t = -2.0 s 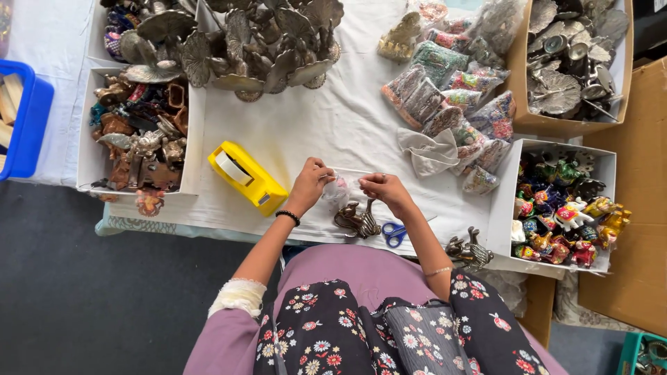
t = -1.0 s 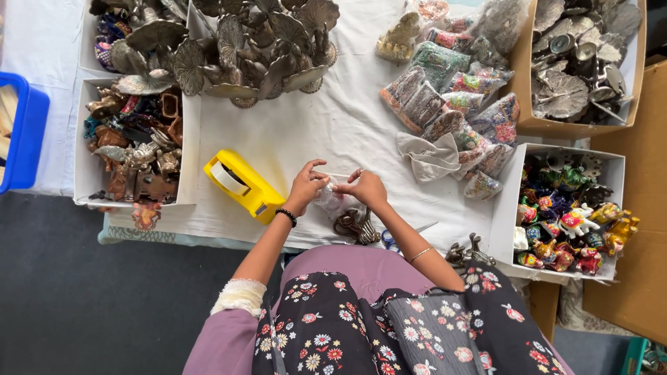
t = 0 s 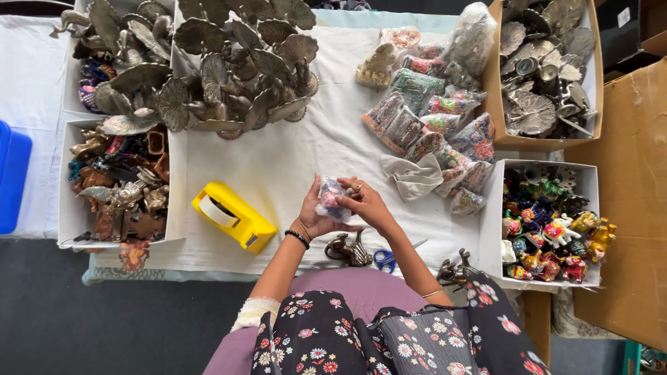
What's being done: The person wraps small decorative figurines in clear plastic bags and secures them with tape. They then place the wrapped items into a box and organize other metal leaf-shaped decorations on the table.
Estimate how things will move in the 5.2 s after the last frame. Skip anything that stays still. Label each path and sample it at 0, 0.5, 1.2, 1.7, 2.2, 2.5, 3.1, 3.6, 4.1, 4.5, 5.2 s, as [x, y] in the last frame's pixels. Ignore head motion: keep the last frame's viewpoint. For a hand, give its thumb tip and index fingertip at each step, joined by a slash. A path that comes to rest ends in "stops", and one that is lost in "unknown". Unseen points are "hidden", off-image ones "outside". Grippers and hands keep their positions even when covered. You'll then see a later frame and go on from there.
small figurine in clear plastic bag: [333, 199] [351, 180] [342, 112] [332, 177] [340, 195] [339, 200] hidden hidden [334, 204] [336, 194] [354, 81]
white wiping cloth: [412, 175] [412, 175] [408, 160] [334, 161] [326, 184] [365, 166] [324, 181] [319, 179] [338, 197] [352, 158] [346, 176]
left hand: [314, 172]/[353, 178] [353, 177]/[351, 168] [345, 109]/[345, 102] [338, 168]/[348, 166] [335, 189]/[345, 186] [321, 192]/[333, 183] [333, 192]/[342, 185] [327, 193]/[340, 187] [327, 194]/[336, 190] [320, 177]/[331, 180] [358, 78]/[348, 72]
right hand: [341, 194]/[338, 181] [367, 175]/[361, 179] [391, 161]/[399, 146] [346, 163]/[345, 153] [350, 177]/[350, 175] [376, 169]/[363, 176] [347, 183]/[345, 177] [347, 183]/[339, 188] [346, 181]/[347, 184] [363, 162]/[365, 173] [359, 163]/[362, 173]

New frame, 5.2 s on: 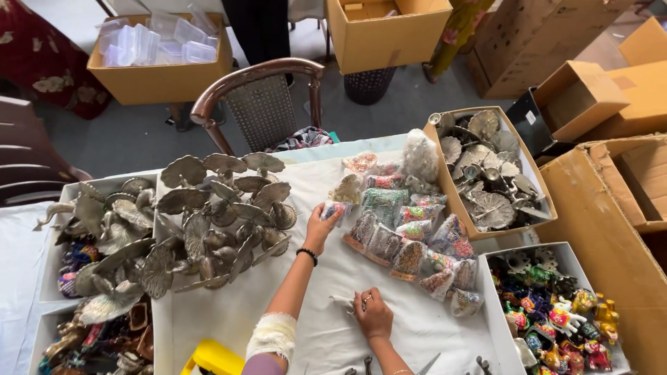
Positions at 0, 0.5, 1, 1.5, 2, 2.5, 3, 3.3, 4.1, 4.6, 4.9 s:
white wiping cloth: [345, 304] [344, 304] [343, 306] [353, 306] [526, 318] [575, 337] [579, 313] [571, 310] [389, 294] [325, 326] [328, 327]
metal leaf-shaped figurine: hidden hidden hidden hidden hidden hidden hidden hidden [132, 269] [137, 259] [142, 254]
left hand: [338, 213]/[329, 206] [338, 209]/[328, 202] [331, 233]/[320, 224] [329, 338]/[328, 315] outside/[318, 349] outside/[317, 354] outside/[321, 359] outside/[321, 361] [328, 363]/[326, 348] [145, 260]/[141, 256] [111, 262]/[118, 261]
right hand: [356, 294]/[361, 303] [355, 293]/[360, 303] [355, 292]/[360, 299] [361, 303]/[364, 296] [533, 320]/[575, 310] [597, 334]/[630, 327] [578, 318]/[610, 318] [566, 321]/[596, 324] [387, 302]/[393, 292] outside/[321, 326] [326, 372]/[323, 326]

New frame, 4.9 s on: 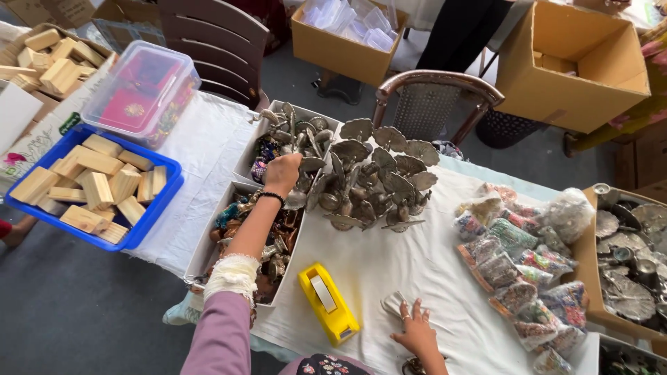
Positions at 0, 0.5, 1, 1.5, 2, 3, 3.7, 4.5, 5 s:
metal leaf-shaped figurine: [304, 167] [349, 161] [464, 197] [460, 166] [450, 167] [447, 161] stops
metal leaf-shaped figurine: [280, 196] [280, 196] [280, 196] [292, 190] [289, 184] [459, 194] [453, 193] [446, 193] [446, 193]
metal leaf-shaped figurine: hidden hidden hidden [305, 146] [305, 146] [305, 146] [283, 140] [265, 151] [326, 198]
left hand: [293, 161]/[296, 163] [331, 144]/[339, 139] [407, 179]/[412, 177] [295, 193]/[301, 172] [278, 168]/[284, 170] [397, 177]/[394, 159] [297, 125]/[284, 131] [264, 152]/[268, 170] [319, 213]/[320, 212]
right hand: [391, 337]/[403, 300] [403, 300]/[406, 286] [489, 191]/[483, 189] [473, 166]/[475, 172] [458, 177]/[467, 171] [471, 196]/[475, 196] [444, 198]/[465, 199] [477, 283]/[487, 271] [454, 276]/[450, 261]

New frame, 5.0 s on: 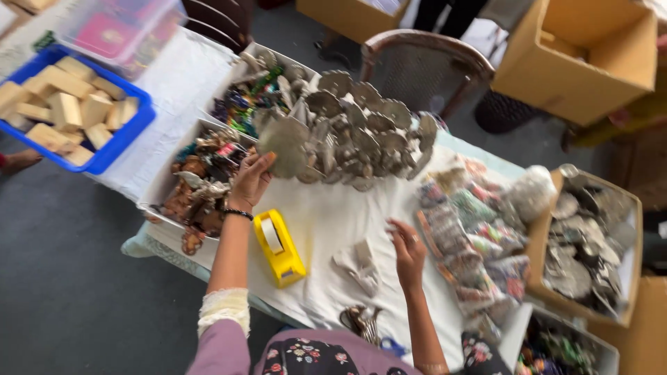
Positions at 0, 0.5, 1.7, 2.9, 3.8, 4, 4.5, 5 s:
metal leaf-shaped figurine: [283, 146] [393, 220] [385, 178] [395, 181] stops
metal leaf-shaped figurine: hidden [265, 119] [265, 119] [268, 119] [273, 102] [275, 86] [353, 143] [439, 196]
left hand: [272, 160]/[275, 159] [397, 235]/[389, 230] [358, 176]/[361, 167] [284, 133]/[280, 133] [275, 85]/[270, 88] [273, 71]/[272, 76] [320, 118]/[323, 116] [339, 176]/[357, 179]
right hand: [397, 235]/[397, 221] [401, 226]/[397, 219] [399, 181]/[399, 178] [372, 230]/[376, 219] [375, 252]/[376, 245] [376, 252]/[377, 244] [374, 188]/[384, 168] [455, 203]/[449, 207]

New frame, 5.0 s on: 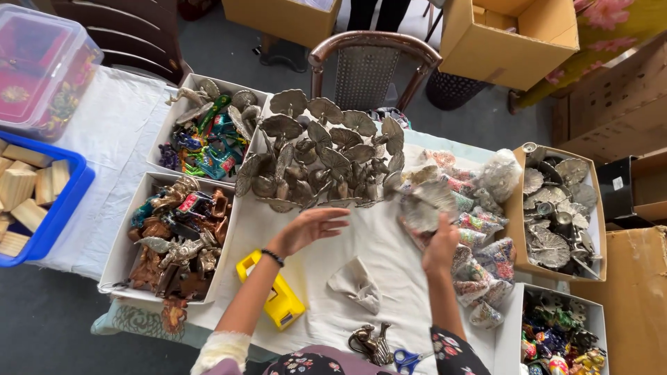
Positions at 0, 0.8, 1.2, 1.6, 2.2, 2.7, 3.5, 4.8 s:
metal leaf-shaped figurine: [425, 206] [420, 132] [397, 93] [385, 103] [388, 101] [384, 90] stops
metal leaf-shaped figurine: [243, 103] [243, 103] [243, 103] [243, 103] [243, 103] [243, 103] [241, 46] [317, 61]
metal leaf-shaped figurine: [250, 118] [250, 118] [250, 118] [250, 118] [250, 118] [250, 118] hidden [286, 92]
left hand: [323, 210]/[342, 207] [96, 170]/[129, 165] [88, 173]/[122, 167] [70, 209]/[99, 198] [88, 201]/[117, 191] [228, 106]/[218, 82] [228, 57]/[227, 58] [283, 90]/[283, 93]
right hand: [443, 211]/[437, 216] [425, 123]/[425, 124] [407, 87]/[404, 80] [391, 94]/[390, 89] [387, 85]/[391, 86] [380, 98]/[378, 89] [355, 216]/[350, 210] [329, 67]/[331, 62]

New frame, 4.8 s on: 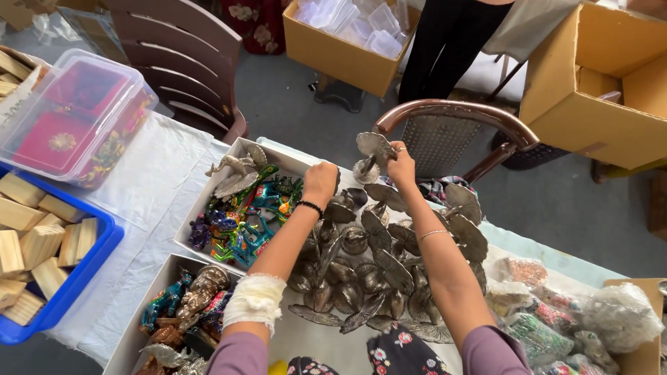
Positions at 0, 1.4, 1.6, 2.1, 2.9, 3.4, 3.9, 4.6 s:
metal leaf-shaped figurine: [374, 152] [354, 179] stops
metal leaf-shaped figurine: [331, 179] [317, 186] stops
metal leaf-shaped figurine: [238, 172] [242, 169] [230, 161] [338, 131] [430, 154] [401, 181] [400, 194] [406, 187]
left hand: [328, 173]/[328, 176] [242, 196]/[236, 181] [220, 176]/[221, 177] [314, 147]/[324, 146] [387, 173]/[397, 161] [372, 199]/[373, 202] [366, 202]/[361, 202] [192, 182]/[200, 181]
right hand: [386, 151]/[389, 145] [378, 155]/[378, 152] [398, 161]/[398, 163] [410, 203]/[418, 205] [450, 146]/[446, 141] [418, 175]/[414, 168] [417, 189]/[408, 183] [417, 189]/[415, 181]

